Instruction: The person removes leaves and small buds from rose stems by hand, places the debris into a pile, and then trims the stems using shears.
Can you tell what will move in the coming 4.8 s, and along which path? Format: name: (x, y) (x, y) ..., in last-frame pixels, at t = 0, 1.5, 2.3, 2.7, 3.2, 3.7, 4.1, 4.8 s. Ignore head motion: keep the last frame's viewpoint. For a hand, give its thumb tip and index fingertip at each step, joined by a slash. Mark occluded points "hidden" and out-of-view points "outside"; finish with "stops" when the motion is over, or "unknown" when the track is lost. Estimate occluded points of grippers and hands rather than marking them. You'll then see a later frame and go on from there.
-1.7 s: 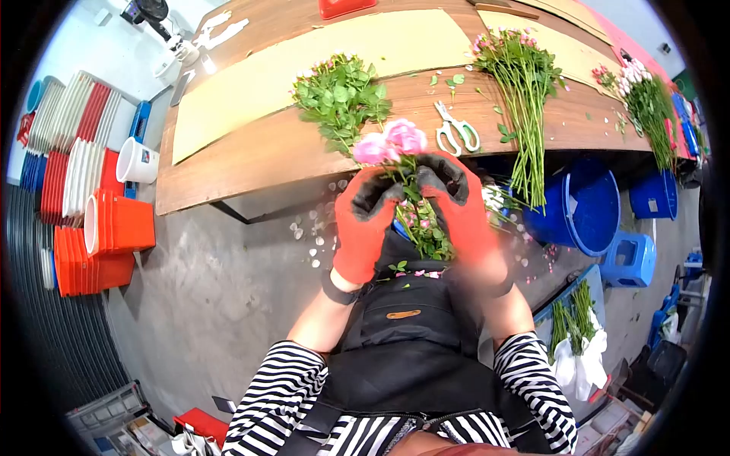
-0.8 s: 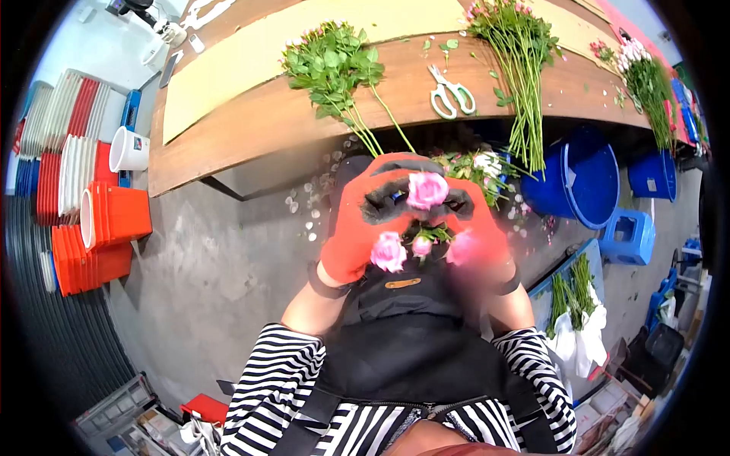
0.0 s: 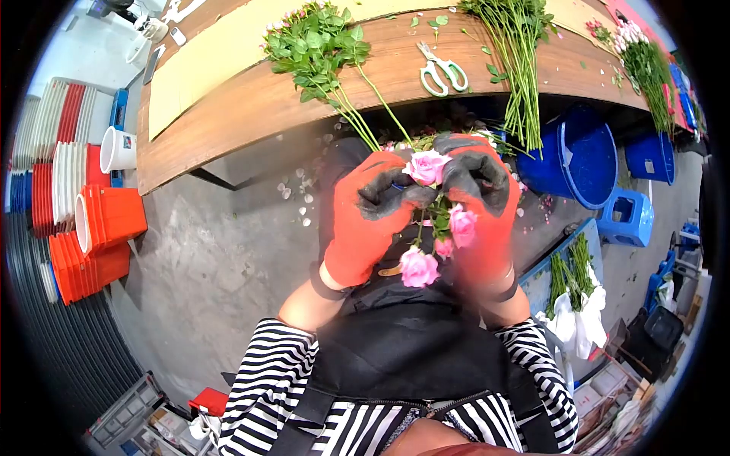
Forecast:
pink spray rose stem with four blooms: (433, 217) (432, 237) (408, 207) (409, 208) (412, 211) (421, 208) (429, 212) (427, 239)
left hand: (414, 198)/(417, 179) (409, 224)/(428, 194) (399, 171)/(409, 163) (420, 201)/(429, 164) (420, 197)/(422, 173) (419, 196)/(414, 167) (421, 202)/(414, 177) (431, 216)/(442, 195)
right hand: (442, 194)/(448, 161) (467, 179)/(457, 149) (475, 186)/(474, 130) (433, 212)/(439, 166) (436, 201)/(453, 162) (437, 200)/(452, 162) (442, 199)/(448, 164) (469, 213)/(461, 169)

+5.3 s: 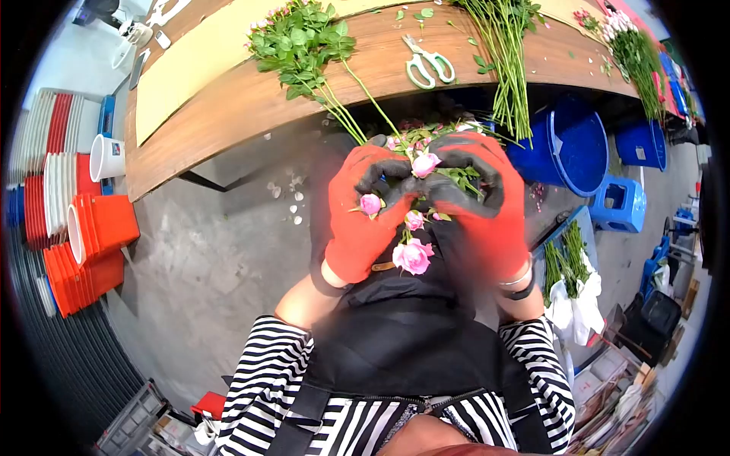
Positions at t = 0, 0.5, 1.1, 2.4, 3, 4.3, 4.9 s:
pink spray rose stem with four blooms: (411, 210) (395, 200) (378, 184) (403, 174) (397, 166) (417, 187) (391, 182)
left hand: (413, 193)/(403, 169) (397, 172)/(398, 160) (387, 151)/(386, 138) (414, 189)/(408, 154) (412, 182)/(404, 152) (417, 208)/(429, 177) (396, 203)/(415, 174)
right hand: (440, 195)/(444, 155) (457, 165)/(462, 131) (393, 237)/(401, 193) (431, 187)/(452, 140) (460, 163)/(466, 129) (460, 170)/(451, 180) (466, 163)/(464, 139)

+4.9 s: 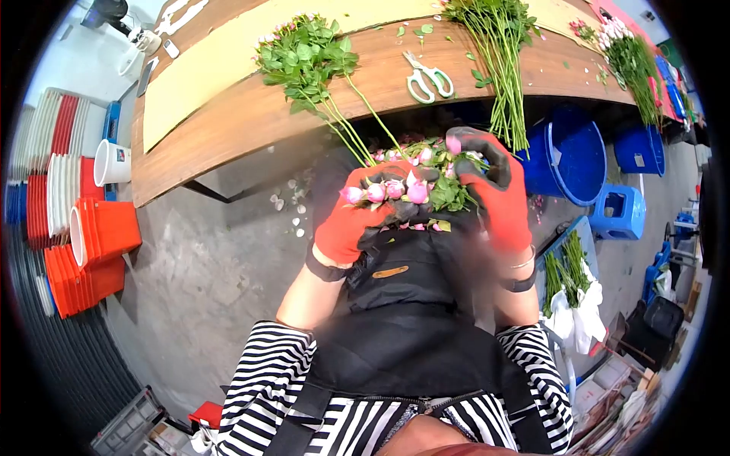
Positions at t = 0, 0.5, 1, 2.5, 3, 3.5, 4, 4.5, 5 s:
pink spray rose stem with four blooms: (391, 190) (370, 195) (371, 158) hidden hidden hidden hidden hidden hidden
leafy pink spray rose stem with five blooms: (347, 78) (347, 78) (347, 78) (347, 78) (376, 68) (390, 82) (371, 122) (371, 129) (340, 126)
left hand: (396, 210)/(414, 183) (394, 196)/(396, 178) (382, 171)/(381, 162) (353, 161)/(358, 151) (343, 143)/(338, 132) (297, 77)/(320, 68) (347, 112)/(362, 97) (333, 112)/(333, 101) (296, 113)/(286, 104)
right hand: (462, 172)/(459, 149) (409, 224)/(400, 183) (432, 175)/(448, 141) (395, 135)/(405, 117) (424, 142)/(428, 129) (451, 206)/(455, 191) (396, 169)/(397, 122) (414, 189)/(421, 123) (410, 189)/(412, 162)

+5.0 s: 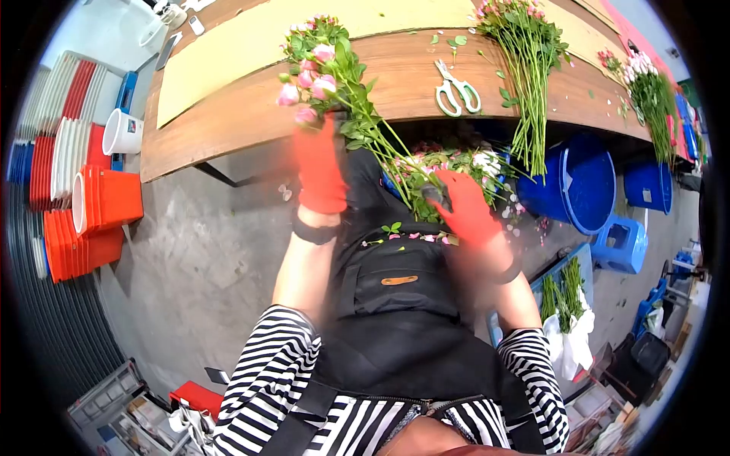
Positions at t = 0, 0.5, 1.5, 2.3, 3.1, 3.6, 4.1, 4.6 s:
leafy pink spray rose stem with five blooms: (371, 131) (358, 135) (317, 118) (415, 122) (400, 123) (398, 118) (419, 133) (438, 173)
left hand: (327, 111)/(317, 100) (297, 113)/(292, 106) (260, 103)/(265, 90) (395, 147)/(387, 118) (411, 159)/(399, 127) (407, 158)/(397, 124) (413, 177)/(382, 121) (411, 176)/(393, 132)
right hand: (430, 202)/(436, 176) (436, 199)/(438, 173) (496, 176)/(499, 168) (437, 185)/(435, 167) (431, 187)/(426, 159) (432, 183)/(424, 154) (431, 185)/(436, 154) (428, 205)/(433, 180)

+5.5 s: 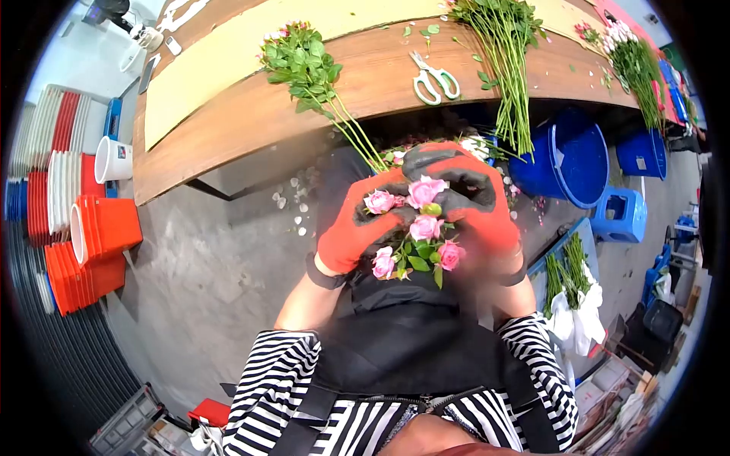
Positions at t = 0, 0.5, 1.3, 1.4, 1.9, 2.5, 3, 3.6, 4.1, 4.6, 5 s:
leafy pink spray rose stem with five blooms: (417, 226) (416, 233) (418, 235) (426, 231) (427, 235) (435, 249) (428, 237) (415, 227) (420, 196) (423, 216) (422, 218)
left hand: (395, 219)/(401, 175) (418, 228)/(419, 194) (415, 215)/(411, 187) (416, 217)/(417, 190) (422, 219)/(423, 191) (427, 234)/(441, 208) (425, 221)/(426, 195) (403, 204)/(413, 179) (399, 183)/(398, 148) (426, 201)/(426, 163) (416, 193)/(413, 163)
right hand: (441, 223)/(423, 171) (415, 231)/(450, 161) (436, 235)/(449, 203) (453, 229)/(451, 196) (440, 223)/(450, 182) (470, 231)/(471, 177) (468, 193)/(457, 166) (443, 189)/(441, 151) (441, 205)/(448, 164) (430, 207)/(438, 164) (446, 205)/(462, 146)

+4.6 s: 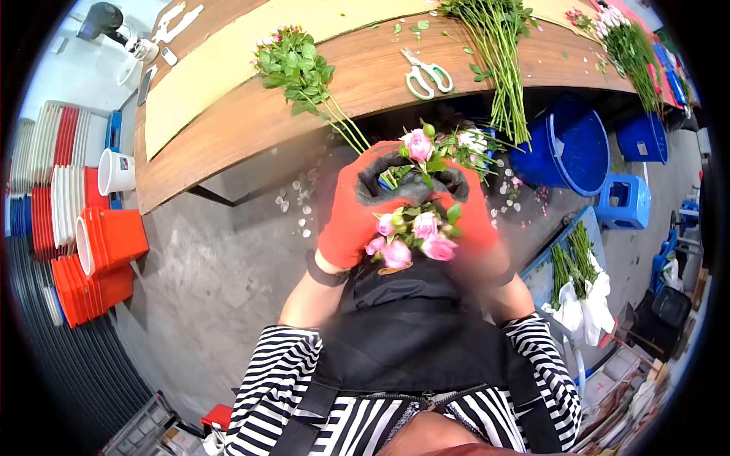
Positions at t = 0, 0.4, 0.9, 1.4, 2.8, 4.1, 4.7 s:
leafy pink spray rose stem with five blooms: (416, 207) (414, 209) (415, 201) (413, 212) (410, 234) (405, 197) (422, 198)
left hand: (416, 192)/(415, 154) (407, 184)/(403, 156) (385, 177)/(387, 150) (405, 186)/(392, 164) (393, 200)/(403, 181) (390, 180)/(402, 149) (415, 196)/(418, 164)
right hand: (424, 199)/(430, 156) (434, 193)/(446, 135) (475, 147)/(460, 143) (424, 184)/(435, 145) (455, 161)/(437, 134) (427, 192)/(431, 153) (431, 196)/(442, 153)

